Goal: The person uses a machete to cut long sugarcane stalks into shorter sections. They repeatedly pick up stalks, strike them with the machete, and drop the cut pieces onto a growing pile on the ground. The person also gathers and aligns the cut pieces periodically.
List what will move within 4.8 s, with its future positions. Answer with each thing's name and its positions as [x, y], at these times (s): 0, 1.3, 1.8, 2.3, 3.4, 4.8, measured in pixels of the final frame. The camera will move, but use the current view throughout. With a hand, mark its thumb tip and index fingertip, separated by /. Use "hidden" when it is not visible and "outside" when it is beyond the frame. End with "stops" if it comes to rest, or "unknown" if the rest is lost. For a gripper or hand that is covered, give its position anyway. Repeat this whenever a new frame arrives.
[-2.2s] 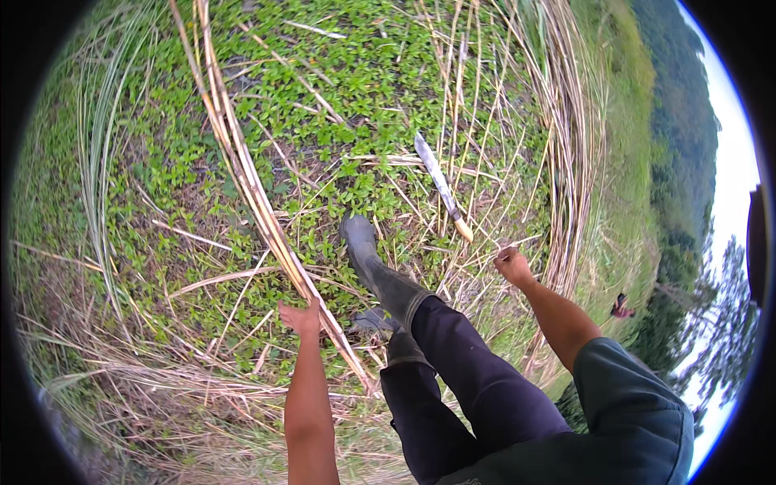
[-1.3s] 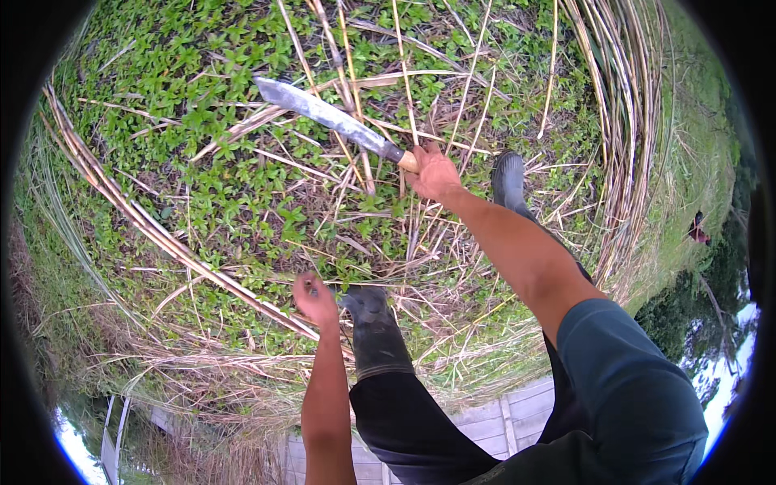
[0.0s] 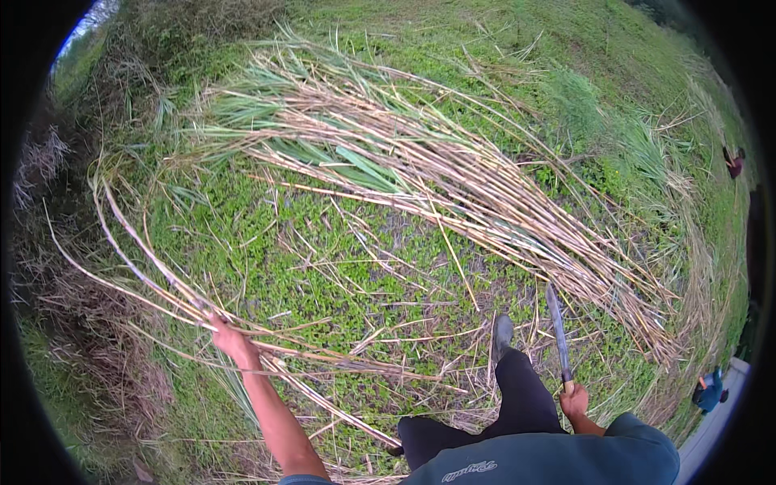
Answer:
machete with wooden handle: [560, 339] [526, 395] [548, 416] [631, 322] [725, 252] [727, 301]
long jointed sugarcane stalk: hidden hidden [489, 233] [454, 147] [610, 260] [537, 299]
left hand: [213, 314]/[228, 321] [444, 237]/[441, 238] [488, 234]/[477, 229] [351, 82]/[306, 75] [462, 300]/[438, 302] [67, 314]/[79, 283]
right hand: [563, 395]/[570, 390] [490, 432]/[492, 435] [518, 442]/[515, 446] [586, 342]/[581, 347] [693, 226]/[689, 223] [698, 266]/[696, 268]

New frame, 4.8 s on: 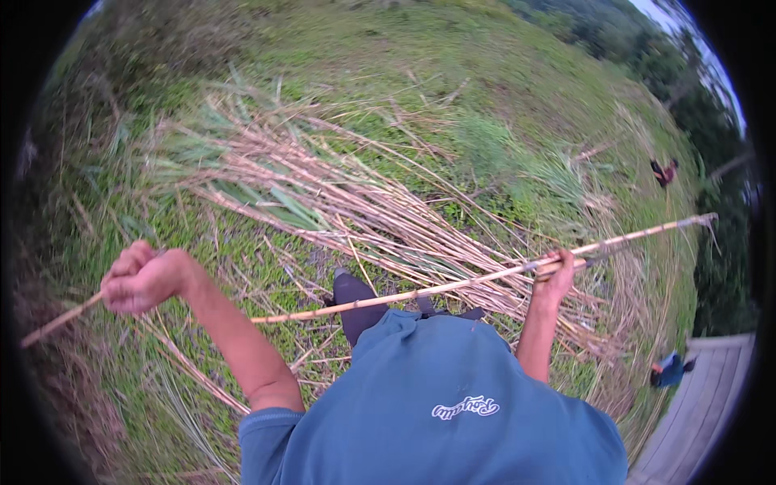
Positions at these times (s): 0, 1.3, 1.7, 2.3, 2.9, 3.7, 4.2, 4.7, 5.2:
machete with wooden handle: [582, 262] [597, 145] [631, 131] [591, 279] [617, 191] [627, 203] [648, 251] [659, 264] [650, 248]
long jointed sugarcane stalk: [418, 293] [437, 117] [455, 90] [419, 170] [408, 231] [428, 226] [456, 245] [518, 257] [518, 281]
left hand: [104, 262]/[116, 245] [308, 183]/[311, 195] [265, 180]/[269, 195] [321, 193]/[331, 199] [330, 238]/[343, 251] [409, 238]/[408, 227] [417, 216]/[418, 238] [542, 268]/[539, 255] [520, 252]/[515, 278]
right hand: [563, 249]/[562, 252] [584, 223]/[591, 225] [632, 175]/[634, 180] [548, 282]/[544, 290] [557, 190]/[559, 201] [570, 193]/[570, 208] [582, 233]/[582, 250] [585, 253]/[581, 270] [573, 252]/[572, 271]

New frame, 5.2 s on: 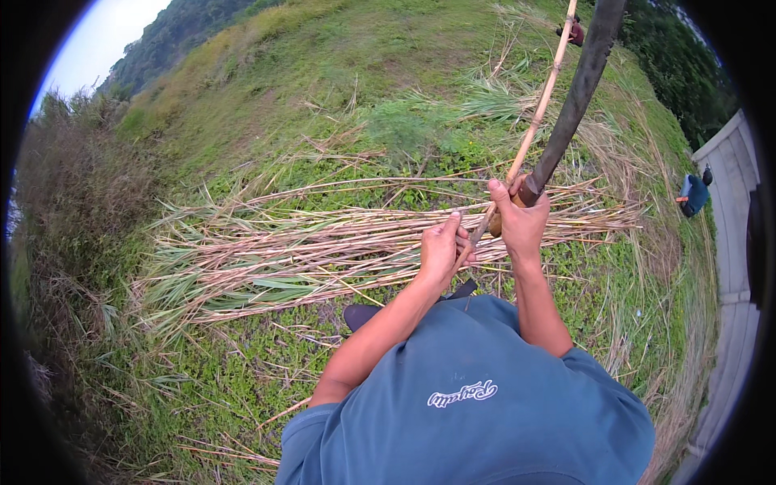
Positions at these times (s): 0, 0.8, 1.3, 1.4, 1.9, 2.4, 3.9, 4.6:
machete with wooden handle: [570, 115] [531, 121] [564, 63] [580, 65] outside hidden [509, 291] [556, 302]
long jointed sugarcane stalk: [480, 230] [476, 209] [469, 233] [466, 265] [374, 334] [328, 371] [369, 484] hidden
left hand: [453, 210]/[466, 235] [470, 225]/[469, 243] [454, 245]/[465, 263] [448, 273]/[454, 285] [364, 360]/[353, 369] [324, 409]/[343, 423] [442, 472]/[440, 481] [361, 402]/[365, 403]
right hand: [495, 178]/[508, 194] [487, 173]/[497, 186] [531, 90]/[529, 90] [558, 85]/[550, 88] outside outside [525, 321]/[532, 327] [565, 368]/[567, 373]

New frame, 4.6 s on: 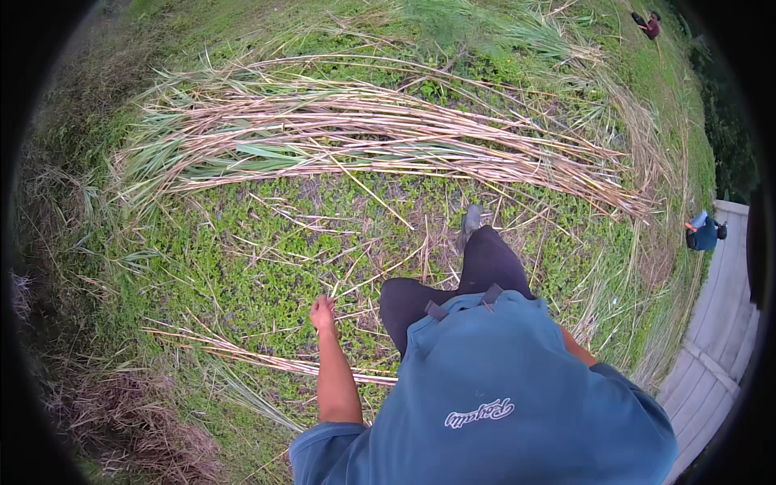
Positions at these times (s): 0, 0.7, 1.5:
machete with wooden handle: [560, 252] [577, 270] [517, 161]
thin yellow cane stalk: [364, 188] [351, 184] [232, 305]
left hand: [323, 295]/[327, 297] [392, 204]/[390, 210] [299, 473]/outside
right hand: [543, 325]/[543, 331] [578, 295]/[579, 304] [522, 175]/[528, 177]

